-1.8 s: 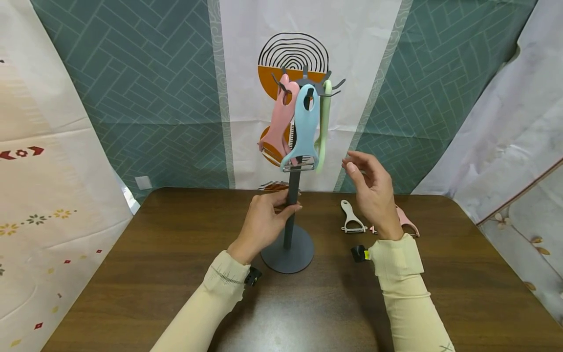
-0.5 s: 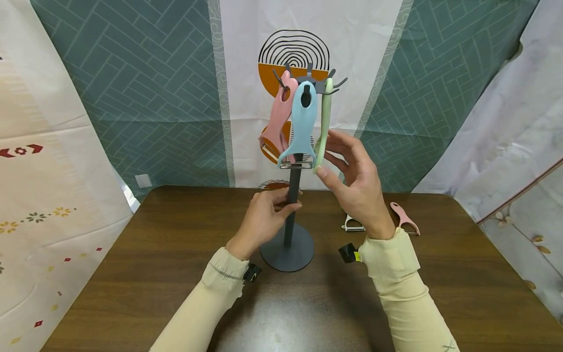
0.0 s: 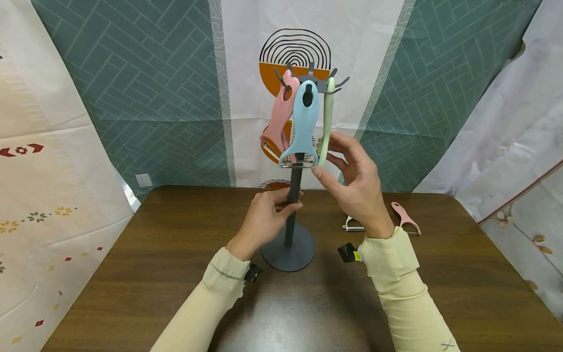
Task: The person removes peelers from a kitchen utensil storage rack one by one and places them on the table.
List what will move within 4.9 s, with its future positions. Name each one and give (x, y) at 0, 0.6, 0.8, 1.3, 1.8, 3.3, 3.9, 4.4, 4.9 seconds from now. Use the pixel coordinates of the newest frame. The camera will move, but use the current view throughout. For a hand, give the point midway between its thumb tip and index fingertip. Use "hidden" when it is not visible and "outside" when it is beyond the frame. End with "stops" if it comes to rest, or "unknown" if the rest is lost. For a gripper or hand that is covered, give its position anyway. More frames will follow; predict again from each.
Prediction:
light green peeler: (327, 123) (330, 122) (333, 119) (340, 115) (349, 114) (359, 145) (366, 158) (370, 174) (370, 182)
right hand: (318, 152) (323, 150) (324, 148) (330, 144) (337, 145) (350, 171) (357, 181) (361, 194) (362, 203)

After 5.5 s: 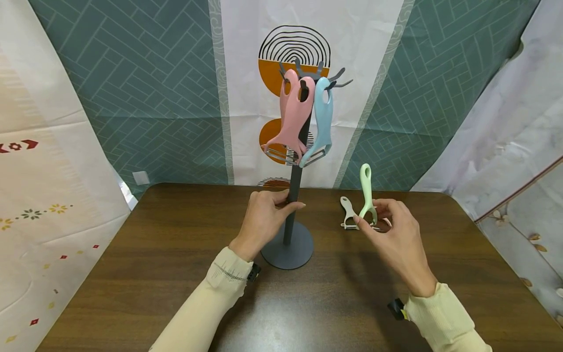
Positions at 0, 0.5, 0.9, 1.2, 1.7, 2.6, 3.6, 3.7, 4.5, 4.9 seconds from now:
light green peeler: (368, 196) (365, 203) (366, 208) (364, 212) (361, 221) (356, 234) (356, 244) (357, 245) (359, 251) (358, 251)
left hand: (300, 202) (301, 202) (297, 196) (292, 189) (297, 191) stops
right hand: (361, 213) (360, 223) (361, 226) (359, 230) (356, 239) (354, 249) (354, 261) (355, 263) (356, 268) (356, 269)

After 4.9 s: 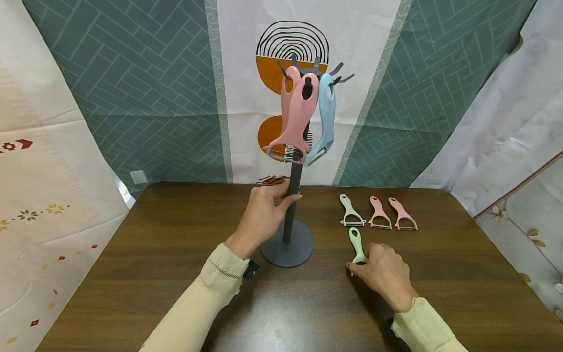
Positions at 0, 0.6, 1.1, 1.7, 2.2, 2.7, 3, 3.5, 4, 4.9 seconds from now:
right hand: (356, 267) (356, 264) (356, 245) (351, 226) (344, 215) (342, 207) (341, 201) (338, 196) (335, 188) (328, 171)

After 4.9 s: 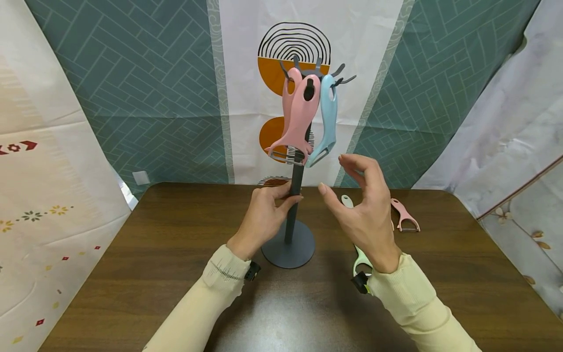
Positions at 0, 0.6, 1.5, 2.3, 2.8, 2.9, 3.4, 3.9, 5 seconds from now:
light blue peeler: (329, 121) (329, 121) (331, 120) (336, 116) (340, 113) (340, 114) (344, 122) (341, 131) (348, 158)
right hand: (329, 172) (321, 159) (315, 149) unknown

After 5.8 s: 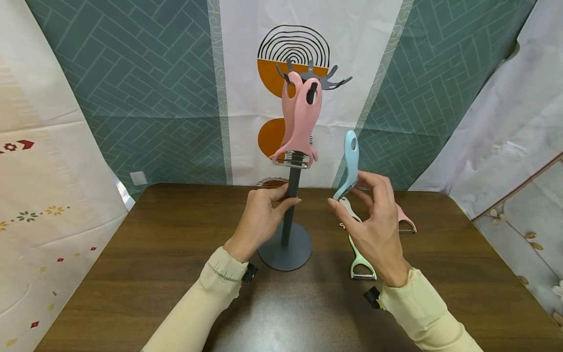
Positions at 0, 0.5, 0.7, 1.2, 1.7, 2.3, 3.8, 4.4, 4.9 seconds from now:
light blue peeler: (351, 167) (362, 170) (362, 173) (368, 178) (373, 182) (379, 187) (389, 199) (395, 206) (395, 211)
right hand: (338, 188) (348, 190) (350, 192) (357, 198) (362, 202) (368, 206) (380, 218) (387, 224) (388, 229)

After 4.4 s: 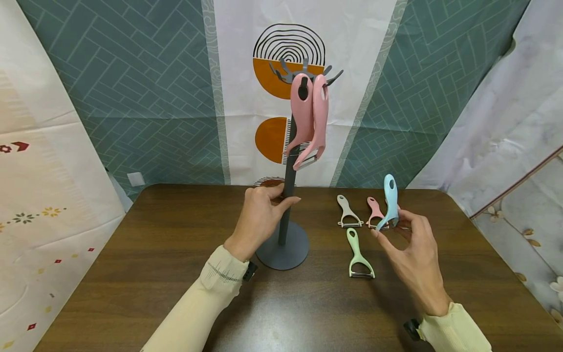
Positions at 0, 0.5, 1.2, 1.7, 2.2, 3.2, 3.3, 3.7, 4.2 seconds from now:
light blue peeler: (391, 204) (392, 210) (393, 218) (392, 225) (391, 231) (392, 243) (392, 244) (393, 246) (392, 249)
right hand: (384, 223) (385, 227) (386, 238) (386, 245) (386, 251) (389, 262) stops

